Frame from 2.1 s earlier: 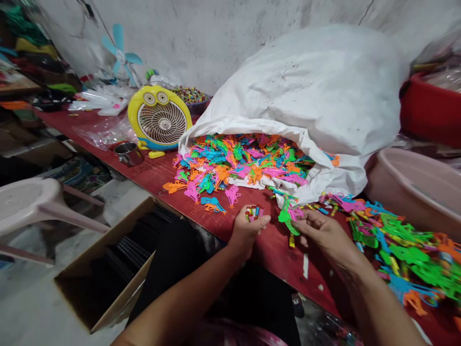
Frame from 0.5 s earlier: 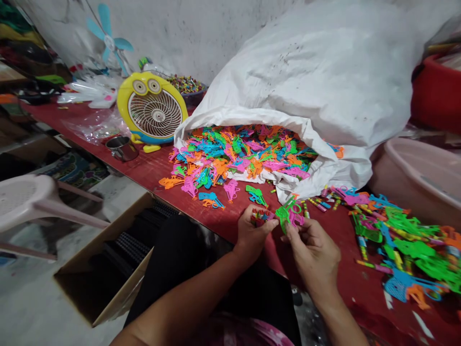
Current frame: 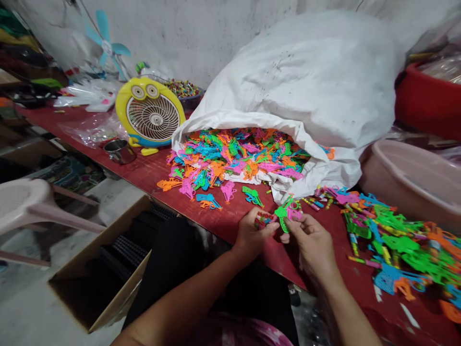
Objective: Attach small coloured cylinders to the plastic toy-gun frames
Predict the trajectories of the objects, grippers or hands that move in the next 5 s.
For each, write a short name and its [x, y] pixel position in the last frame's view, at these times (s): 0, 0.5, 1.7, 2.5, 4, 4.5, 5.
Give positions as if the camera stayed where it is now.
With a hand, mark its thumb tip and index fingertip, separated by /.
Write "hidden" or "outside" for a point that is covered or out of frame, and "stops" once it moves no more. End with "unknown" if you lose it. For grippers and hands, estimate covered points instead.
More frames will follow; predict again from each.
bunch of small coloured cylinders: [264, 219] [249, 209] [240, 207] [254, 215] [269, 225] [240, 211] [232, 212]
green toy gun with blue trigger: [252, 196] [252, 196] [258, 203] [283, 223] [294, 221] hidden hidden
left hand: [277, 222]/[269, 221] [265, 207]/[258, 207] [255, 205]/[247, 206] [271, 216]/[262, 215] [284, 230]/[276, 227] [253, 213]/[250, 208] [243, 210]/[241, 210]
right hand: [289, 218]/[291, 217] [314, 226]/[324, 199] [260, 206]/[261, 197] [286, 231]/[281, 224] [295, 228]/[294, 237] [346, 205]/[346, 194] [239, 197]/[230, 192]

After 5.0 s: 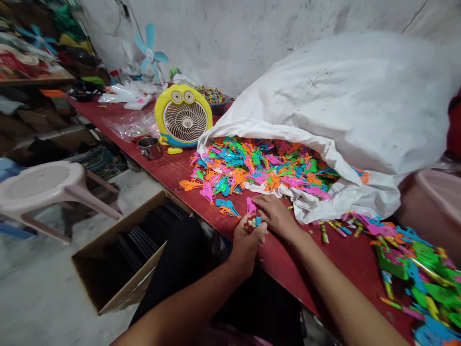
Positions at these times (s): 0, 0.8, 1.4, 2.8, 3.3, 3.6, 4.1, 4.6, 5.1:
bunch of small coloured cylinders: [253, 223] [280, 229] [282, 236] [261, 222] [256, 221] [216, 206] [252, 207] [281, 220] [279, 223]
pink toy gun: [251, 206] [303, 234] [312, 236] hidden hidden hidden hidden hidden hidden
blue toy gun with orange trigger: [227, 207] [227, 207] [227, 207] [227, 207] [227, 207] [227, 207] [266, 214] [295, 241] [313, 235]
left hand: [266, 223]/[262, 223] [299, 234]/[289, 232] [300, 239]/[295, 233] [276, 221]/[272, 221] [266, 222]/[264, 218] [224, 202]/[225, 210] [264, 206]/[261, 214] [297, 224]/[293, 222] [293, 226]/[288, 225]
right hand: [258, 209]/[249, 202] [300, 243]/[298, 246] [311, 246]/[310, 255] unknown

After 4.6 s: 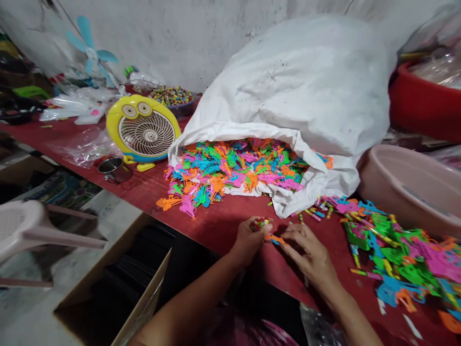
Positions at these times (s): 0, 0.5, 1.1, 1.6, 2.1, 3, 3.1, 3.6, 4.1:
bunch of small coloured cylinders: [261, 224] [259, 227] [260, 231] [266, 237] [251, 218] [255, 226] [254, 226] [263, 235] [258, 232]
blue toy gun with orange trigger: [276, 240] [291, 231] [285, 231] [288, 232] hidden hidden hidden hidden hidden
pink toy gun: hidden hidden hidden hidden hidden [271, 217] [270, 218] [278, 235] [276, 229]
left hand: [275, 226]/[272, 222] [271, 229]/[268, 226] [271, 233]/[271, 228] [274, 237]/[276, 234] [264, 220]/[260, 215] [267, 224]/[267, 225] [267, 225]/[265, 230] [276, 239]/[274, 239] [273, 235]/[276, 231]
right hand: [283, 243]/[279, 238] [294, 237]/[292, 238] [284, 241]/[283, 245] [293, 237]/[289, 241] unknown

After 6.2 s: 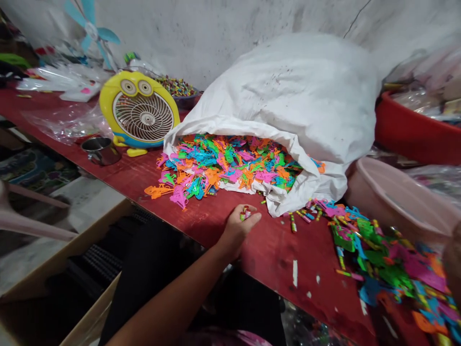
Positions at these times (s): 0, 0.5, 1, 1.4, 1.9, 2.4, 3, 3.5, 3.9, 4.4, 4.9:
bunch of small coloured cylinders: [246, 213] [244, 215] [246, 217] [247, 220] [250, 226] [254, 225] [253, 227] [257, 229] [261, 234] stops
green toy gun with blue trigger: hidden [280, 181] [280, 200] [263, 222] [268, 232] [282, 227] [279, 232] [280, 230] [281, 235] hidden hidden
pile of assembled toy guns: [389, 264] [389, 264] [389, 264] [389, 264] [389, 264] [389, 264] [389, 264] [389, 264] [389, 264] [402, 265] outside
left hand: [261, 216]/[255, 211] [256, 216]/[252, 215] [259, 216]/[255, 216] [264, 222]/[257, 224] [267, 230]/[265, 230] [268, 227]/[267, 221] [266, 227]/[269, 225] [269, 232]/[273, 233] [273, 237]/[278, 234] [271, 235]/[268, 229] [274, 238]/[266, 229]

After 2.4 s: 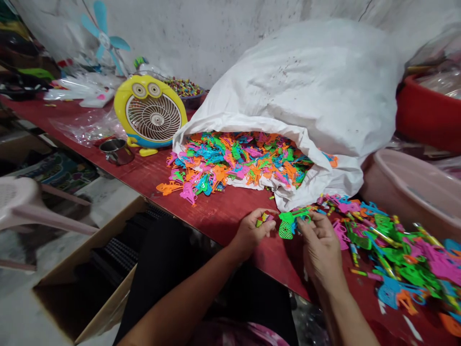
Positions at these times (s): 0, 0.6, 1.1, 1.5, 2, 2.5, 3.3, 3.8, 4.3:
bunch of small coloured cylinders: [262, 220] [262, 222] [266, 224] [270, 229] [266, 229] [267, 230] [267, 228] [270, 230] [261, 213]
pile of assembled toy guns: [400, 258] [400, 258] [400, 258] [400, 258] [430, 264] outside outside outside [452, 258]
left hand: [276, 221]/[276, 216] [275, 222]/[278, 220] [278, 226]/[282, 228] [282, 232]/[287, 230] [281, 230]/[277, 225] [283, 233]/[275, 224] [278, 229]/[277, 224] [281, 230]/[282, 224] [271, 212]/[272, 209]
right hand: [298, 220]/[304, 216] [287, 227]/[286, 231] [290, 224]/[291, 233] [296, 227]/[292, 235] [444, 261]/outside [367, 253]/[374, 232] [413, 261]/[403, 244] [359, 218]/[353, 205] [302, 175]/[299, 166]

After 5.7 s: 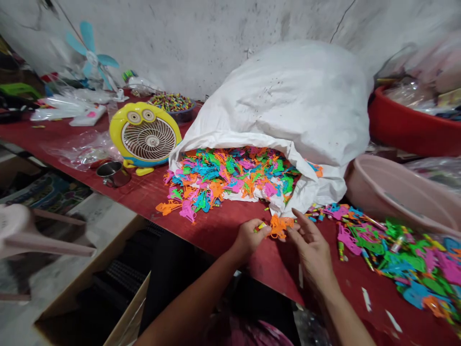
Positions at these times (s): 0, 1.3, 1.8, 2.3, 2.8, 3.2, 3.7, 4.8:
bunch of small coloured cylinders: [260, 227] [263, 232] [276, 234] [250, 221] [252, 223] [254, 226] hidden [267, 237]
orange toy gun: [280, 227] [282, 231] [294, 232] [421, 242] stops
pink toy gun with orange trigger: hidden hidden hidden hidden [279, 187] [271, 219] [278, 239] [283, 235]
left hand: [271, 228]/[267, 233] [272, 232]/[273, 236] [277, 237]/[280, 232] [256, 221]/[258, 214] [259, 222]/[260, 214] [264, 220]/[263, 224] [272, 229]/[270, 236] [275, 239]/[276, 242]
right hand: [291, 228]/[294, 212] [279, 239]/[279, 243] [295, 236]/[292, 240] unknown

